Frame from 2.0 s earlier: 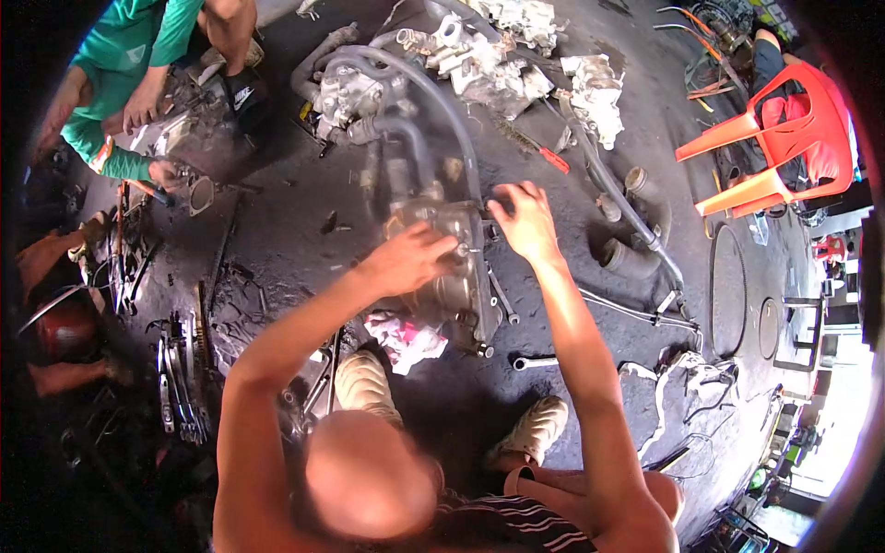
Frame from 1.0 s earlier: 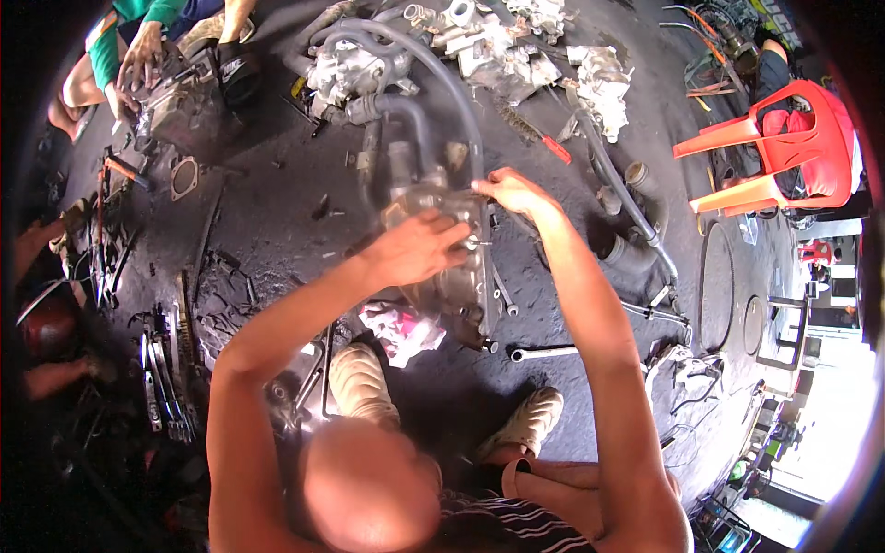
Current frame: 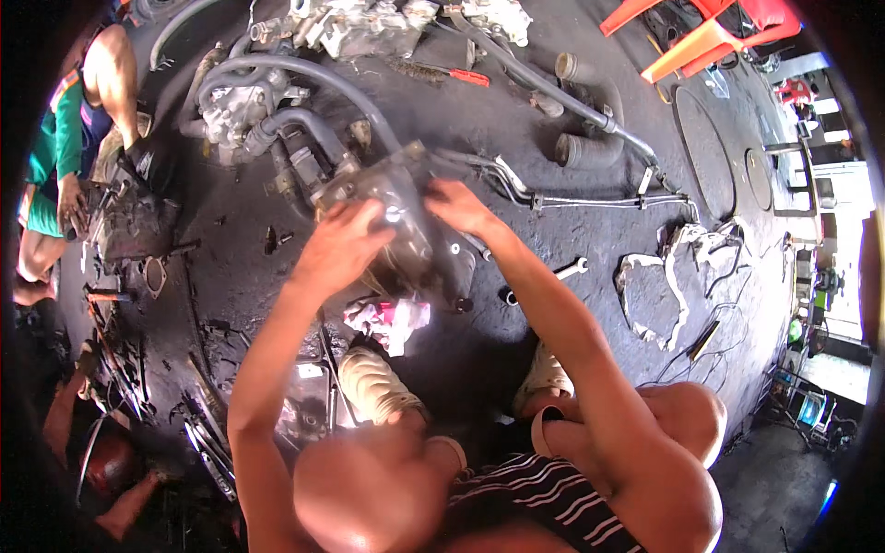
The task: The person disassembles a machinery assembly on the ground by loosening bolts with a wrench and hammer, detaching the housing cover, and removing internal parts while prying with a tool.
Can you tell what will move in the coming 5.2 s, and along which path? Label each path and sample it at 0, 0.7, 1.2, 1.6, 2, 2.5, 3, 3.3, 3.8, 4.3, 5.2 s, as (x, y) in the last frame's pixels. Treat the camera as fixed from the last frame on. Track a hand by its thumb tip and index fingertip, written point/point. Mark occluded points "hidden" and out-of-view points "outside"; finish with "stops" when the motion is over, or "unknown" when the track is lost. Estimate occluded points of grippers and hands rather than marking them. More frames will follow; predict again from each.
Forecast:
left hand: (380, 246)/(389, 229) (375, 244)/(384, 226) (369, 246)/(375, 229) (385, 237)/(390, 222) (388, 239)/(395, 223) (397, 242)/(405, 224) (393, 239)/(391, 229) (392, 240)/(387, 232) (391, 239)/(399, 224) (390, 242)/(405, 225) (403, 227)/(407, 208)
right hand: (424, 194)/(423, 183) (391, 147)/(400, 132) (379, 161)/(381, 155) (379, 151)/(394, 148) (378, 154)/(398, 146) (397, 147)/(409, 143) (390, 149)/(413, 144) (388, 150)/(411, 140) (394, 155)/(415, 152) (384, 153)/(404, 150) (391, 143)/(413, 150)

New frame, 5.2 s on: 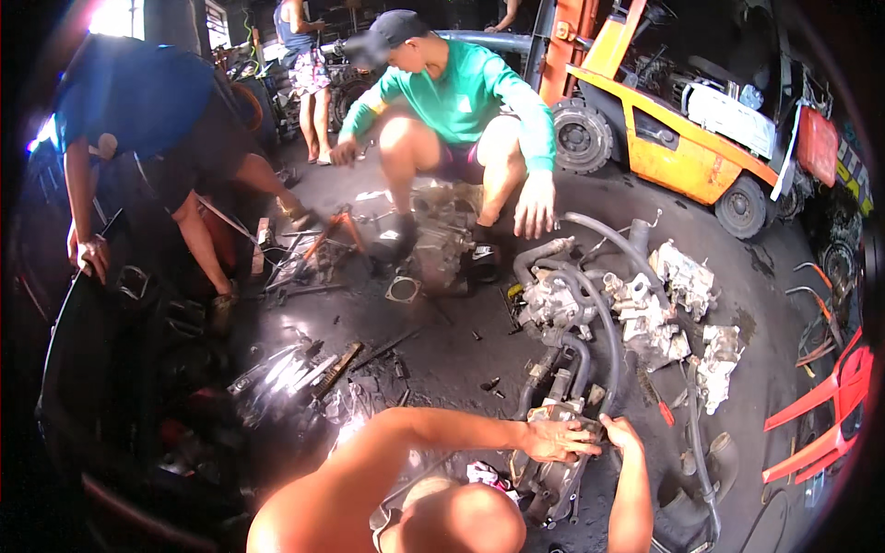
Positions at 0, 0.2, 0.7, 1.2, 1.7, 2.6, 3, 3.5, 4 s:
left hand: (562, 461)/(573, 454) (562, 460)/(580, 454) (565, 470)/(582, 469) (567, 463)/(589, 461) (559, 464)/(587, 465) (558, 465)/(571, 459) (565, 467)/(583, 459) (565, 467)/(582, 460) (547, 462)/(568, 457)

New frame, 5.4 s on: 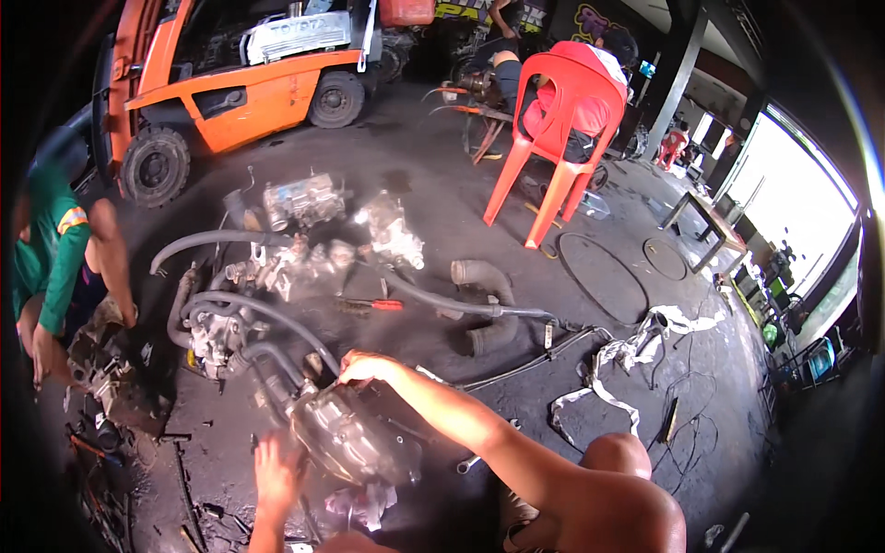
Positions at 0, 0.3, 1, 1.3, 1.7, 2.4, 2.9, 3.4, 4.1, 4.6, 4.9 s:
metal housing cover: (362, 429) (362, 429) (356, 430) (364, 431) (357, 431) (371, 426) (379, 420) (422, 411) (460, 393) (458, 404) (462, 419)
twin-bore thermostat housing with hoses: (322, 431) (322, 431) (323, 436) (332, 436) (332, 433) (338, 428) (345, 424) stops
small bolt: (336, 383) (372, 355) hidden hidden hidden hidden hidden hidden hidden hidden hidden
left hand: (311, 461)/(304, 446) (304, 474)/(296, 460) (326, 431)/(285, 414) (333, 423)/(299, 408) (327, 424)/(297, 409) (334, 415)/(294, 405) (336, 410)/(302, 398) (326, 420)/(297, 407) (330, 429)/(300, 413) (369, 470)/(345, 447) (381, 474)/(361, 452)
right hand: (343, 379)/(346, 373) (376, 350)/(381, 346) (349, 432)/(358, 385) (349, 422)/(363, 380) (357, 429)/(363, 383) (374, 437)/(377, 384) (379, 431)/(376, 388) (423, 419)/(421, 384) (461, 382)/(465, 370) (469, 395)/(462, 379) (473, 397)/(461, 404)

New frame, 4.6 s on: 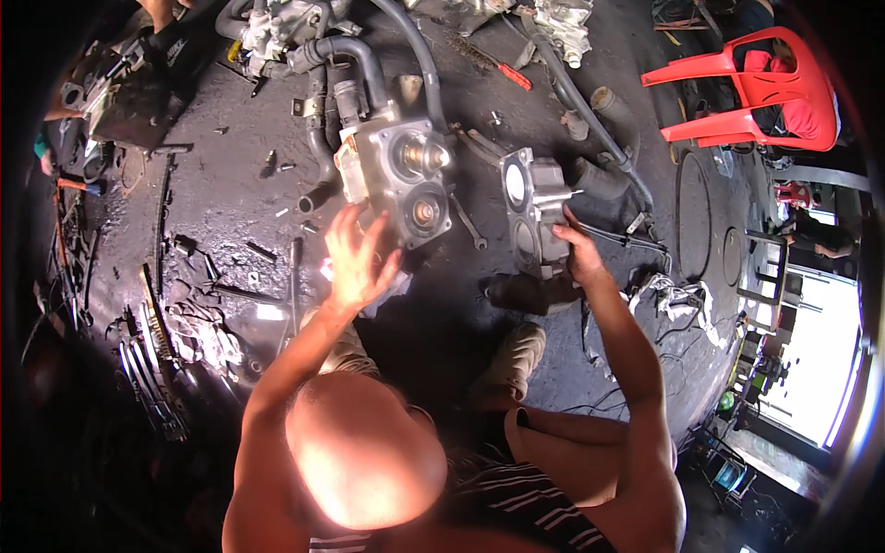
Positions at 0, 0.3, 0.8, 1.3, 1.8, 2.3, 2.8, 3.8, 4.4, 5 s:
metal housing cover: (535, 225) (526, 243) (499, 238) (425, 188) (401, 207) (414, 215) (536, 194) (481, 221) (487, 209) (487, 209)
round metal thermostat: (420, 155) (420, 155) (420, 155) (420, 155) (420, 155) (420, 155) (420, 155) (420, 155) (432, 154) (306, 248)
left hand: (397, 247)/(386, 208) (410, 260)/(405, 224) (486, 240)/(479, 217) (415, 161)/(401, 144) (385, 182)/(375, 170) (377, 182)/(375, 170) (366, 172)/(360, 158) (396, 254)/(409, 220) (396, 245)/(391, 198) (323, 244)/(318, 224)
right hand: (553, 224)/(548, 202) (551, 228)/(530, 225) (528, 238)/(505, 225) (468, 166)/(442, 152) (441, 182)/(425, 172) (436, 195)/(421, 185) (546, 188)/(556, 161) (474, 235)/(491, 185) (436, 162)/(441, 137) (431, 212)/(450, 207)

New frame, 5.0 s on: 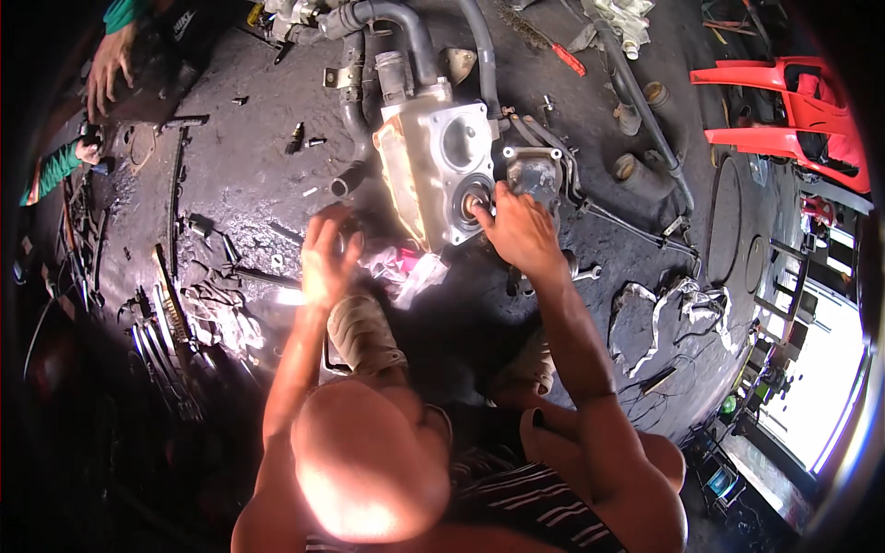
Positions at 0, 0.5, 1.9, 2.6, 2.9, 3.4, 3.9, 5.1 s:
round metal thermostat: (339, 238) (344, 246) (344, 246) (302, 292) (294, 294) (271, 346) (252, 433) hidden
round metal thermostat: (473, 202) (487, 213) (403, 271) (349, 239) (305, 260) (281, 294) (253, 415) hidden
left hand: (356, 230)/(350, 207) (429, 224)/(428, 183) (403, 273)/(401, 249) (276, 263)/(309, 251) (266, 271)/(302, 244) (248, 316)/(273, 281) (233, 421)/(242, 407) (227, 419)/(219, 418)
right hand: (477, 202)/(496, 196) (495, 214)/(505, 208) (447, 304)/(438, 238) (342, 233)/(359, 210) (324, 239)/(323, 209) (324, 273)/(311, 240) (373, 285)/(355, 266) (388, 273)/(376, 254)

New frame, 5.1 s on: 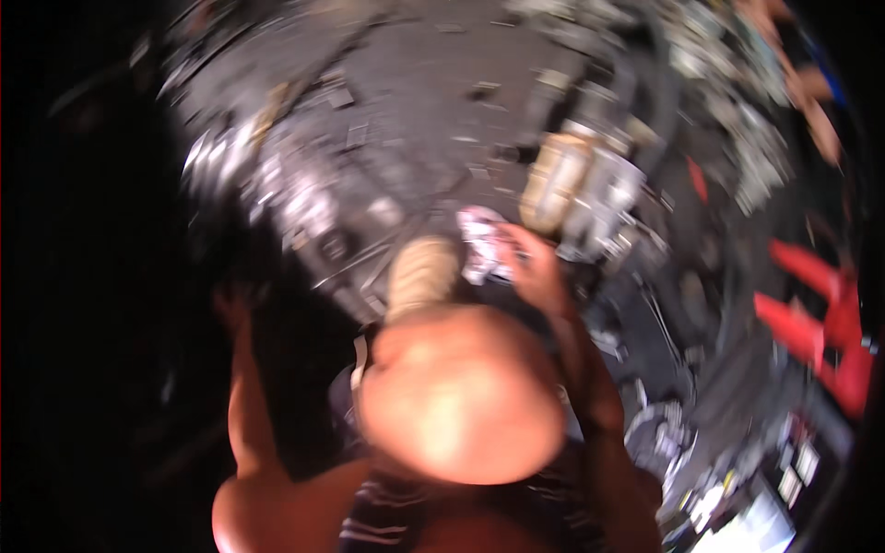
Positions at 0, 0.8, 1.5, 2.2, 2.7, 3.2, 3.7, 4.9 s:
metal housing cover: (627, 273) (627, 273) (627, 273) (642, 294) (667, 443) (670, 447) (670, 447) hidden
twin-bore thermostat housing with hoses: (584, 194) (584, 194) (584, 194) (553, 165) (547, 178) (534, 207) (518, 204) (587, 230)
left hand: (232, 272)/(225, 267) (336, 197)/(341, 177) (581, 160)/(558, 107) (574, 137)/(541, 88) (575, 157)/(575, 135) (566, 194)/(564, 185) (548, 192)/(536, 162) (350, 170)/(346, 153)
right hand: (501, 246)/(500, 225) (478, 282)/(476, 263) (584, 309)/(638, 284) (601, 325)/(652, 296) (657, 443)/(674, 452) (592, 327)/(608, 298) (614, 357)/(619, 358) (605, 361)/(612, 354)

